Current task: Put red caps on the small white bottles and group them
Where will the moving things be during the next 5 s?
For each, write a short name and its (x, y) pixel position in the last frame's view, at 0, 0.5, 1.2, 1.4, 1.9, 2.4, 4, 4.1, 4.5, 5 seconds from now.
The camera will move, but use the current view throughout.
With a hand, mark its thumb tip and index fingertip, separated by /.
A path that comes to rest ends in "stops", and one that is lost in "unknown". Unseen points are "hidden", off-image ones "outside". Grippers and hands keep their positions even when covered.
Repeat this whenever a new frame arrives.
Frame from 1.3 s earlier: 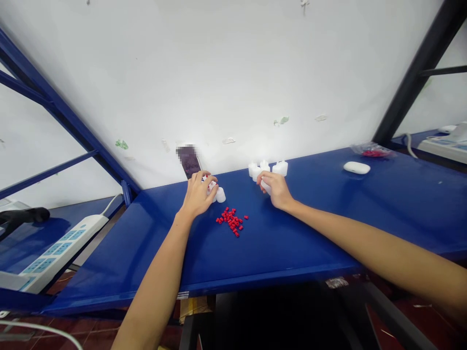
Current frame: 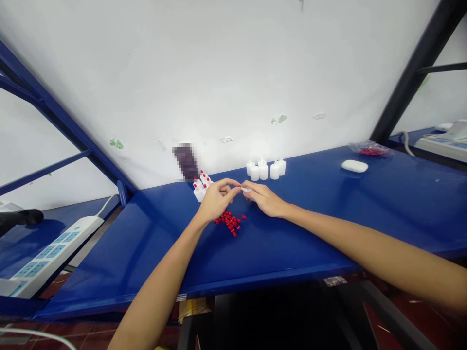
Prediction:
small white bottle: (248, 192) (251, 196) (255, 195) (256, 197) (226, 197) (221, 202) (217, 200) stops
small red cap: (240, 187) (243, 187) (247, 188) hidden hidden hidden (216, 194) (216, 194) hidden hidden
left hand: (241, 190)/(241, 189) (243, 187)/(244, 185) (254, 191)/(253, 189) (256, 194)/(253, 191) (226, 189)/(224, 191) (220, 203)/(221, 203) (250, 224)/(252, 220) (243, 213)/(245, 210) (224, 206)/(225, 209) (222, 207)/(223, 210)
right hand: (247, 193)/(243, 196) (246, 190)/(245, 198) (248, 186)/(250, 206) (247, 188)/(253, 204) (245, 187)/(245, 197) (243, 194)/(242, 201) (244, 198)/(240, 198) (245, 197)/(242, 198) stops

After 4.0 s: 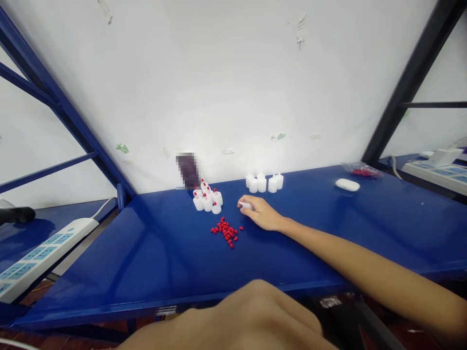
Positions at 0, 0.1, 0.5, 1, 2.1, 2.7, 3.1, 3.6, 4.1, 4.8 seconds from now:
small white bottle: (247, 205) (247, 204) (248, 205) (247, 206) (250, 206) (252, 208) (237, 203) (219, 198) stops
small white bottle: hidden hidden hidden hidden hidden hidden hidden hidden (257, 206) (250, 200)
left hand: (248, 236)/(250, 232) (242, 224)/(243, 222) (222, 216)/(223, 220) (220, 217)/(221, 220) (243, 206)/(249, 206) (247, 209)/(254, 201) (249, 211)/(250, 207) (219, 194)/(216, 195) (217, 198)/(216, 195) (244, 228)/(245, 228)
right hand: (243, 210)/(239, 209) (244, 209)/(241, 210) (243, 208)/(243, 211) (242, 208)/(243, 212) (246, 205)/(246, 211) (245, 206)/(249, 215) (246, 206)/(254, 215) (246, 197)/(245, 206) (252, 196)/(251, 209) (248, 203)/(242, 204)

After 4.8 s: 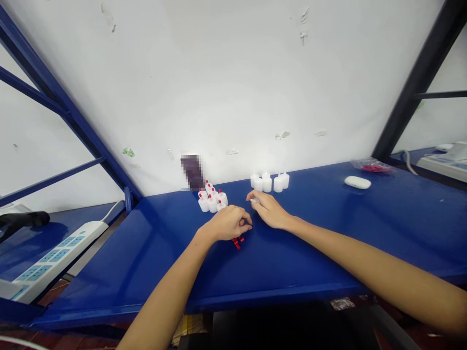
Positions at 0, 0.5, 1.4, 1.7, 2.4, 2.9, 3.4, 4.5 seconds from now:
small white bottle: (255, 200) (258, 204) (255, 208) (222, 198) (223, 199) hidden hidden hidden
small white bottle: hidden hidden hidden hidden (281, 171) (280, 173) (278, 180) (256, 203)
left hand: (251, 228)/(252, 228) (252, 206)/(254, 205) (253, 209)/(258, 208) (220, 189)/(221, 193) (223, 192)/(225, 194) (232, 201)/(233, 207) (233, 202)/(234, 207) (242, 226)/(245, 226)
right hand: (254, 203)/(248, 204) (256, 202)/(262, 210) (251, 206)/(257, 216) (253, 196)/(252, 204) (283, 174)/(276, 169) (276, 176)/(275, 165) (273, 183)/(274, 175) (254, 206)/(251, 209)

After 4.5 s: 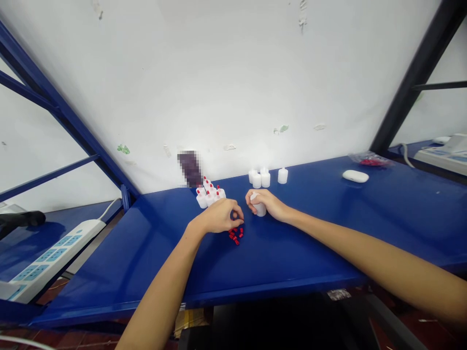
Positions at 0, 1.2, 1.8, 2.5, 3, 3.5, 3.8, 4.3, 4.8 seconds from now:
small white bottle: (255, 198) (256, 199) (255, 198) (255, 202) (234, 201) stops
left hand: (241, 222)/(244, 222) (249, 202)/(252, 200) (250, 194)/(251, 190) (260, 202)/(260, 203) (234, 197)/(233, 197) (230, 192)/(225, 203) (239, 220)/(239, 218) (249, 194)/(249, 192) (254, 196)/(255, 195)
right hand: (252, 201)/(250, 204) (249, 203)/(249, 203) (246, 198)/(244, 203) (249, 196)/(260, 211) (252, 186)/(258, 202) (247, 192)/(251, 207) (246, 196)/(253, 207) (249, 192)/(252, 209) (251, 187)/(254, 209)

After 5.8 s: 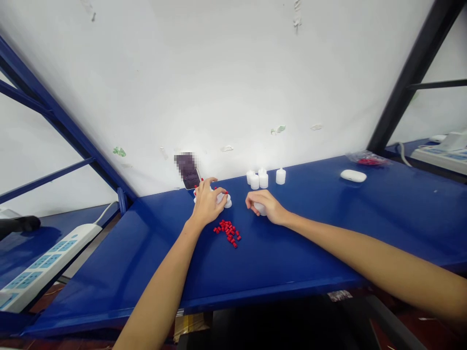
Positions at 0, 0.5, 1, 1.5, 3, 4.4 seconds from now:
small white bottle: (260, 207) (252, 200) (248, 203) (250, 204) (226, 203) (227, 200)
small red cap: hidden hidden (235, 228) (244, 204) hidden hidden
left hand: (226, 196)/(226, 194) (225, 196)/(228, 196) (235, 229)/(237, 231) (243, 207)/(247, 206) (225, 190)/(223, 190) (235, 233)/(241, 232)
right hand: (250, 195)/(250, 209) (251, 198)/(245, 199) (244, 208)/(240, 206) (249, 208)/(246, 210) (246, 197)/(243, 199) (256, 194)/(254, 203)

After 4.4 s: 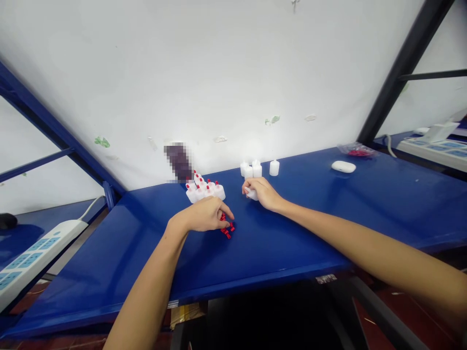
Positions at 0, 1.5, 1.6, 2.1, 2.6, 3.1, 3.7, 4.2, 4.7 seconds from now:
small white bottle: (251, 193) (246, 198) (247, 198) (245, 196) (241, 192) (228, 205) (220, 197) stops
small white bottle: hidden hidden hidden hidden (249, 196) (266, 162) (276, 153) stops
small red cap: hidden hidden hidden hidden (236, 182) (231, 200) hidden hidden hidden
left hand: (228, 224)/(234, 223) (245, 193)/(244, 189) (245, 192)/(244, 189) (249, 195)/(248, 190) (236, 185)/(236, 185) (231, 200)/(230, 200) (219, 194)/(217, 194) (222, 191)/(221, 194) (223, 195)/(223, 198)
right hand: (249, 186)/(247, 195) (239, 185)/(241, 197) (240, 185)/(242, 197) (242, 191)/(242, 196) (242, 185)/(239, 187) (266, 168)/(264, 161) (272, 159)/(275, 149) (271, 159)/(272, 151) (270, 159)/(271, 152)

